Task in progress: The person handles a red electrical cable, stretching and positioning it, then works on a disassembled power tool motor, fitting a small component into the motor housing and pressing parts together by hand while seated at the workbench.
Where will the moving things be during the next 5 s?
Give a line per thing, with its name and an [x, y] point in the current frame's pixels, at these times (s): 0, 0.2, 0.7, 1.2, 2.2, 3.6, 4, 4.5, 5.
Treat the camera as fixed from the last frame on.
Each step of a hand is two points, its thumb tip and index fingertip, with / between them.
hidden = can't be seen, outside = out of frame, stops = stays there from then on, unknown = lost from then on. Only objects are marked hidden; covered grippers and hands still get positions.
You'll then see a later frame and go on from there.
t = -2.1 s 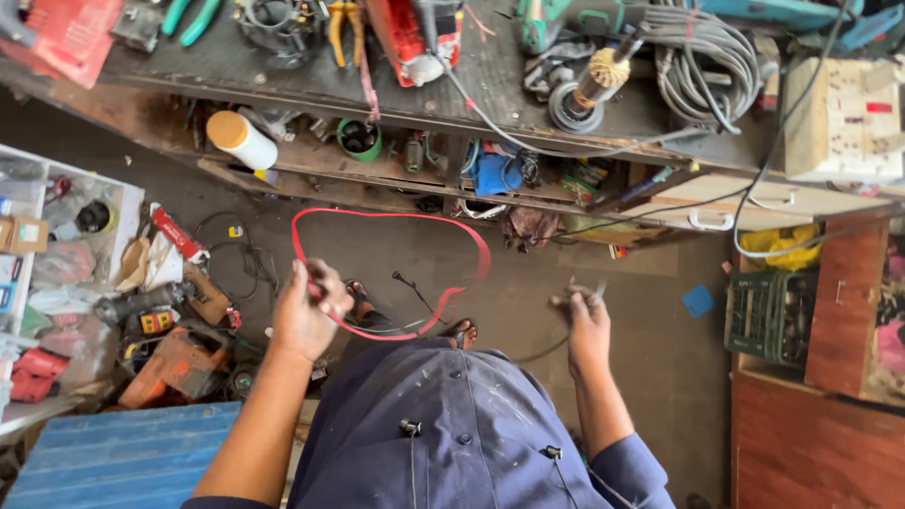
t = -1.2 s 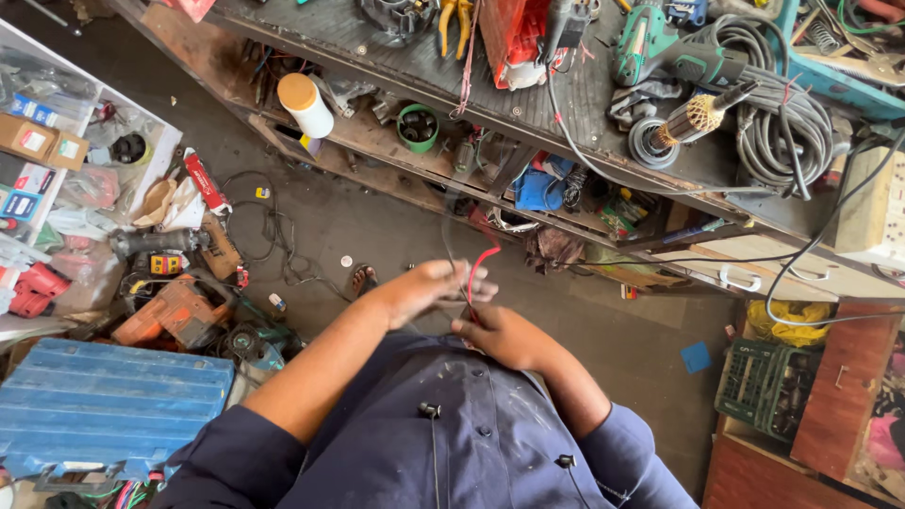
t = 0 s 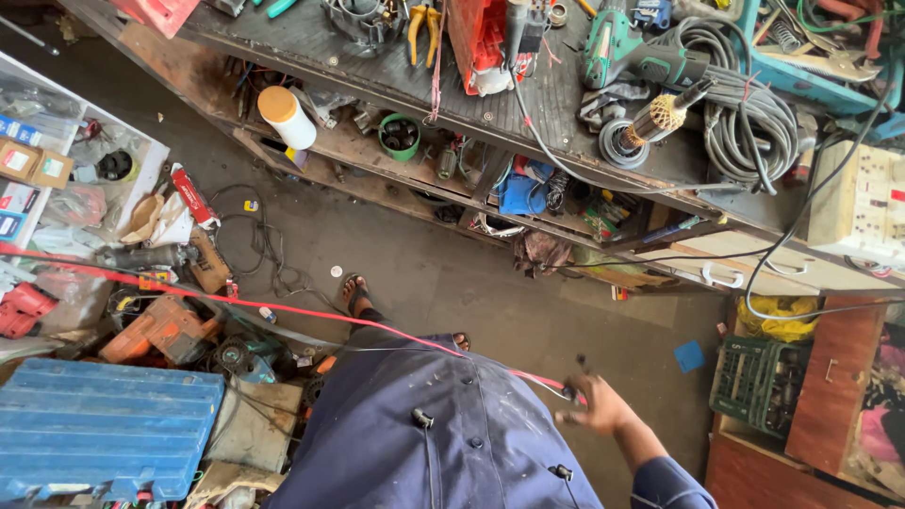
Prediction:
red and black test lead cable: [304, 312] [307, 328] [504, 346] [513, 279] [642, 209] [649, 188] [619, 209] [566, 202] [593, 184]
left hand: outside/[6, 128] [30, 130]/[52, 135] [516, 274]/[521, 284] [441, 187]/[444, 203] [527, 91]/[518, 120] [651, 190]/[643, 187] [608, 242]/[595, 231] [564, 184]/[569, 193] [544, 175]/[551, 172]
right hand: [557, 413]/[566, 392] [594, 436]/[602, 439] [545, 376]/[548, 375] [629, 383]/[645, 384] [904, 149]/outside [728, 249]/[698, 245] [641, 206]/[622, 206] [592, 227]/[581, 224] [649, 225]/[647, 225]

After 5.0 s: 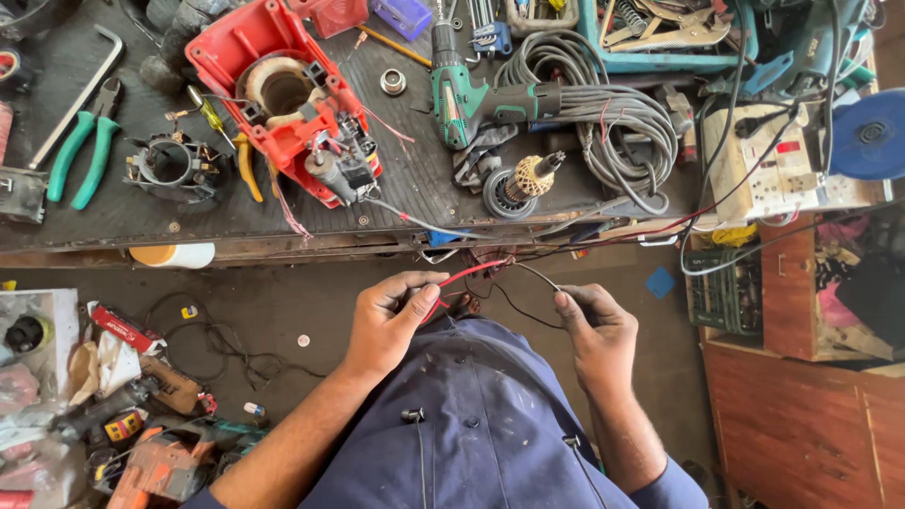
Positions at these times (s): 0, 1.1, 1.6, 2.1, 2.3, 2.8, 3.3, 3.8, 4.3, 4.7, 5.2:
red and black test lead cable: [488, 276] [515, 249] [517, 236] [479, 201] [477, 194] [484, 208] [488, 207] [488, 205] [491, 204] [487, 198] [498, 221]
left hand: [435, 292]/[442, 279] [450, 202]/[454, 197] [447, 181]/[449, 175] [457, 189]/[456, 187] [458, 191]/[459, 192] [467, 183]/[469, 183] stops
right hand: [556, 297]/[555, 293] [573, 204]/[569, 205] [570, 207]/[565, 212] [569, 225]/[567, 218] [572, 221]/[572, 209] [575, 233]/[572, 229] [572, 228]/[567, 223] [566, 224]/[563, 218] [566, 224]/[561, 217] [564, 231]/[562, 222] [556, 234]/[556, 230]

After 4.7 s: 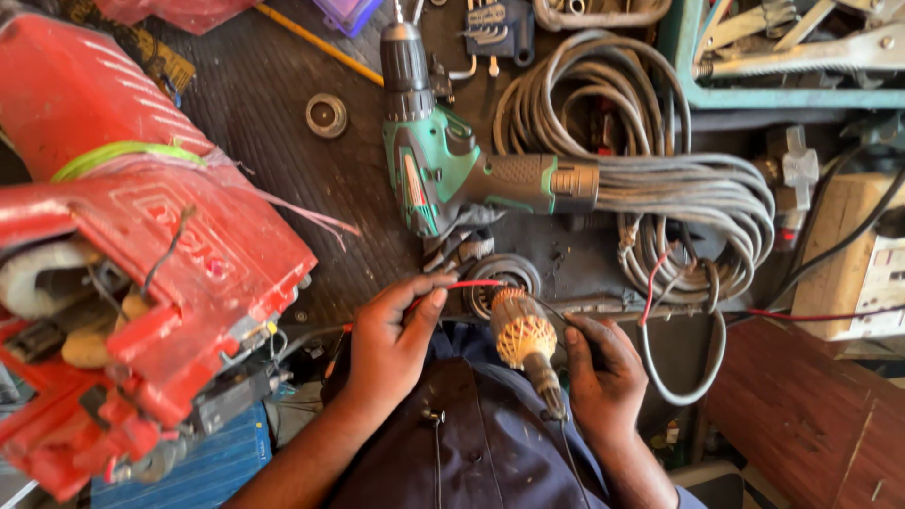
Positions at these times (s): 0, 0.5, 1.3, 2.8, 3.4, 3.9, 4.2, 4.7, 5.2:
red and black test lead cable: [471, 286] [481, 327] [474, 349] [475, 351] [478, 350] [483, 349] stops
right hand: [570, 332]/[571, 317] [558, 338]/[560, 332] [544, 354]/[545, 341] [515, 336]/[530, 355] [519, 332]/[531, 350] [535, 337]/[543, 345] [546, 328]/[554, 333] [559, 319]/[568, 324] [559, 320]/[566, 316]

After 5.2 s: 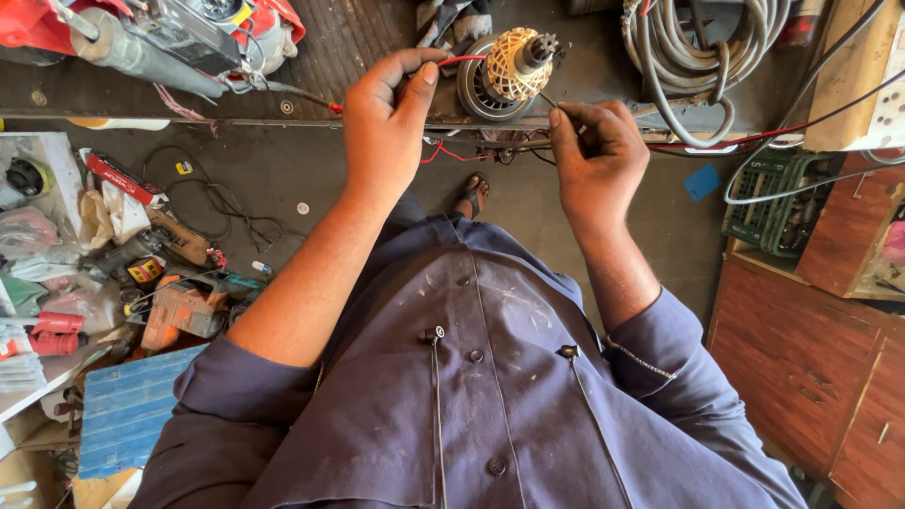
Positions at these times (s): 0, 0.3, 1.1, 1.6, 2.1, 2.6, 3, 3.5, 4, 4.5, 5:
red and black test lead cable: [481, 148] [482, 150] [468, 142] [459, 143] [456, 144] stops
right hand: [557, 114]/[564, 108] [545, 127]/[554, 127] [521, 145]/[528, 152] [535, 144]/[545, 140] [528, 144]/[537, 140] [521, 147]/[529, 145] [516, 147]/[524, 150] [510, 149]/[516, 154] [507, 149]/[512, 156] [501, 151]/[506, 162] [499, 150]/[505, 159]

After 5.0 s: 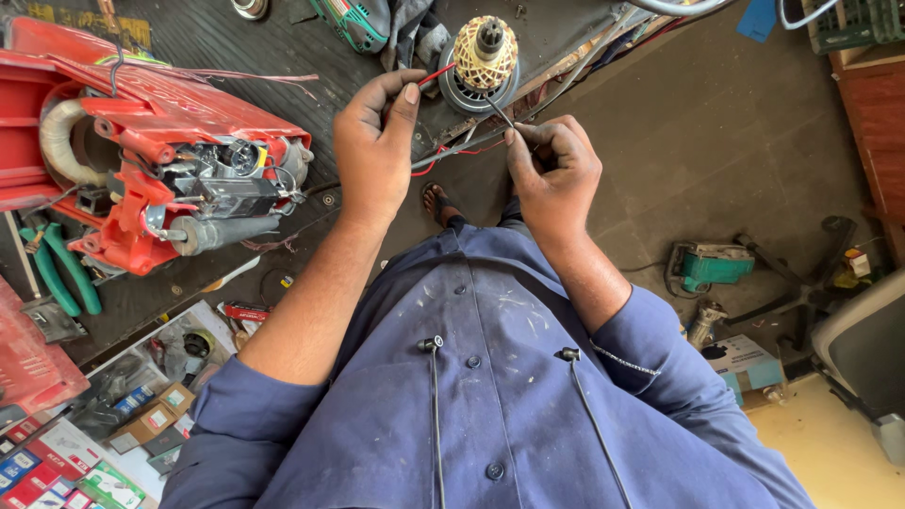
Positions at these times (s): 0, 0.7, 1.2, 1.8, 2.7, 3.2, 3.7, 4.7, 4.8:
red and black test lead cable: [467, 148] [467, 149] [465, 148] [463, 147] [458, 145] [450, 147] [463, 142] [482, 130] [479, 132]
left hand: [413, 86]/[421, 79] [415, 85]/[421, 76] [414, 85]/[421, 76] [414, 82]/[421, 75] [412, 81]/[420, 74] [413, 82]/[421, 75] [379, 93]/[382, 89] [413, 154]/[415, 150] [417, 155]/[416, 142]
right hand: [512, 131]/[521, 136] [514, 129]/[523, 133] [511, 130]/[520, 135] [507, 130]/[517, 137] [498, 129]/[513, 142] [494, 128]/[504, 144] [523, 193]/[554, 188] [540, 94]/[621, 3] [552, 98]/[607, 38]

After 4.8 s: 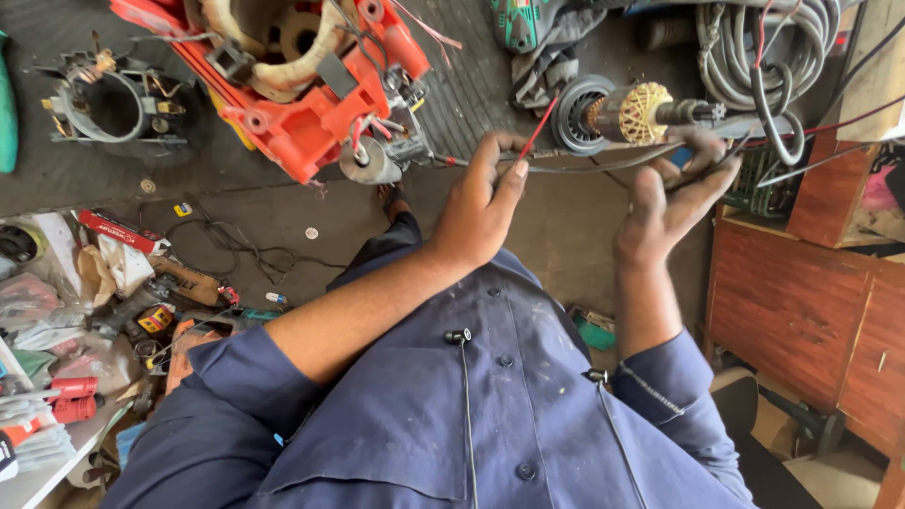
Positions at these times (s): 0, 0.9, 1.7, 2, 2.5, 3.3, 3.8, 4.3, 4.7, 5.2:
left hand: [525, 164]/[525, 152] [536, 135]/[551, 114] stops
right hand: [648, 169]/[706, 143] [600, 185]/[593, 180] [616, 176]/[606, 174] [616, 173]/[605, 173] [611, 175]/[601, 173] [606, 172]/[595, 169] [600, 172]/[590, 166] [598, 170]/[590, 166] [594, 169]/[586, 163] [593, 164]/[585, 158]

